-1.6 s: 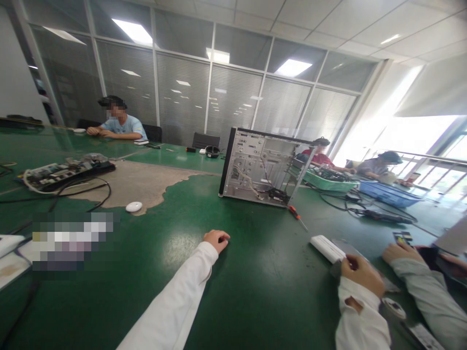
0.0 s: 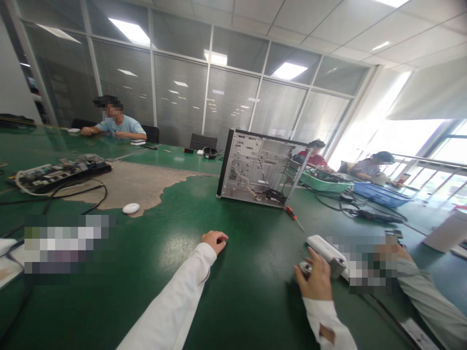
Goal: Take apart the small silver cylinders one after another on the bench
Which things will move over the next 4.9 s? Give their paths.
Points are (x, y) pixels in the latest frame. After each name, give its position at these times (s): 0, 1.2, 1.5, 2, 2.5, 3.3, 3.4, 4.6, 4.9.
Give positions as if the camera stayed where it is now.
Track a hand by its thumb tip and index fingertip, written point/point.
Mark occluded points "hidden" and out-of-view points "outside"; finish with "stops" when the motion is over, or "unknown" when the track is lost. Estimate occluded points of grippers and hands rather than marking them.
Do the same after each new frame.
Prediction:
small silver cylinder: (306, 269) (232, 234) (230, 232) (226, 232) (228, 232) (238, 236) (239, 235) (233, 232) (232, 232)
left hand: (224, 243)/(227, 240) (232, 245)/(228, 233) (228, 238)/(223, 227) (224, 233)/(219, 222) (227, 237)/(224, 221) (237, 253)/(241, 228) (238, 250)/(239, 227) (231, 236)/(229, 228) (229, 233)/(230, 228)
right hand: (298, 265)/(309, 250) (233, 238)/(234, 228) (240, 230)/(239, 228) (238, 232)/(233, 236) (237, 231)/(231, 236) (242, 234)/(243, 226) (243, 234)/(245, 225) (238, 233)/(239, 225) (237, 233)/(240, 223)

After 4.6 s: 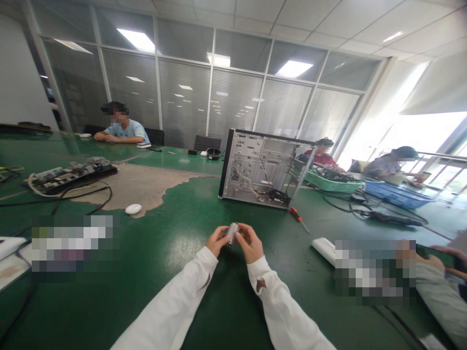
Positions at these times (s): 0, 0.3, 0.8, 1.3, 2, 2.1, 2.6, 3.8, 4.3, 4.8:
small silver cylinder: (232, 233) (231, 233) (232, 233) (224, 229) (226, 235) (225, 236) (224, 237) (225, 237) (221, 233) (223, 236)
left hand: (231, 238)/(229, 229) (229, 234)/(230, 230) (233, 244)/(231, 232) (221, 234)/(221, 226) (226, 246)/(224, 235) (225, 246)/(224, 234) (205, 232)/(209, 226) (229, 246)/(229, 234) (223, 242)/(221, 229) (214, 244)/(220, 233)
right hand: (237, 234)/(238, 226) (236, 235)/(240, 225) (235, 241)/(235, 226) (232, 241)/(233, 228) (229, 246)/(234, 229) (230, 247)/(234, 230) (245, 235)/(247, 231) (238, 237)/(234, 236) (246, 245)/(241, 239) (257, 241)/(251, 236)

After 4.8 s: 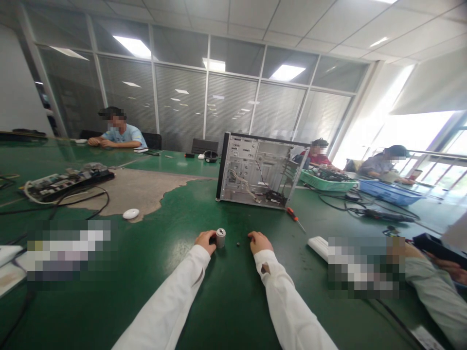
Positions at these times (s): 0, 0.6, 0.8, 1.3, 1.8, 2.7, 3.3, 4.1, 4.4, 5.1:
small silver cylinder: (220, 238) (221, 239) (221, 239) (267, 269) (377, 308) stops
small silver cylinder: hidden hidden hidden hidden hidden (337, 268) (337, 269) (338, 270) (300, 260) (222, 238)
right hand: (255, 242)/(248, 237) (255, 241)/(249, 235) (240, 242)/(238, 228) (264, 274)/(264, 259) (366, 304)/(382, 292) (317, 271)/(314, 266) (387, 294)/(389, 292) (340, 271)/(343, 257) (331, 263)/(332, 250) (223, 249)/(222, 226)

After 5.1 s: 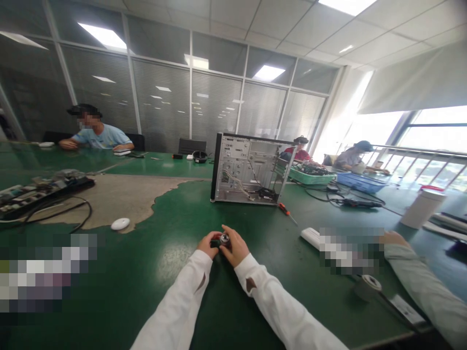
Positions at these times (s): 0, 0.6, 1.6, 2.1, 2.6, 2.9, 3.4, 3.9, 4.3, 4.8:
small silver cylinder: (224, 240) (223, 243) (225, 243) (225, 243) (227, 244) (227, 244) (227, 245) (229, 244) (233, 239) (235, 235)
left hand: (216, 250)/(222, 235) (226, 254)/(223, 240) (227, 253)/(224, 240) (227, 254)/(224, 241) (230, 253)/(226, 237) (228, 246)/(226, 237) (227, 240)/(226, 238) (222, 232)/(226, 235) stops
right hand: (226, 251)/(224, 228) (239, 248)/(235, 231) (236, 250)/(232, 236) (235, 253)/(227, 237) (231, 251)/(232, 234) (232, 254)/(233, 235) (228, 256)/(231, 237) (233, 246)/(231, 240) (239, 239)/(233, 242) (244, 232)/(232, 242)

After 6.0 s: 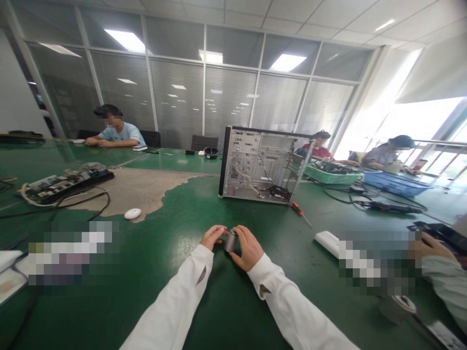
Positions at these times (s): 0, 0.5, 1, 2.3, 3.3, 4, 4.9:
small silver cylinder: (231, 242) (229, 243) (229, 243) (222, 234) (225, 237) (291, 284) hidden
left hand: (223, 228)/(225, 229) (221, 227)/(224, 228) (211, 224)/(213, 225) (229, 241)/(226, 230) (220, 246)/(226, 230) (231, 245)/(230, 233) (230, 243)/(229, 232)
right hand: (234, 253)/(233, 230) (235, 249)/(233, 229) (256, 231)/(257, 228) (247, 240)/(246, 240) (260, 237)/(254, 231) (287, 291)/(287, 271) unknown

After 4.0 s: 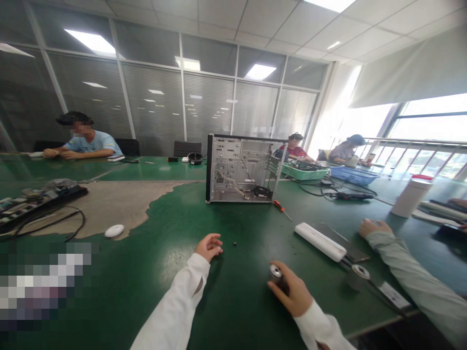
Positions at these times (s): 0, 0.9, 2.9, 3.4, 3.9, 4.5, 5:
small silver cylinder: (357, 277) (357, 277) (357, 277) (357, 277) (357, 277) (302, 268) (263, 261)
small silver cylinder: (277, 276) hidden hidden hidden (361, 278) stops

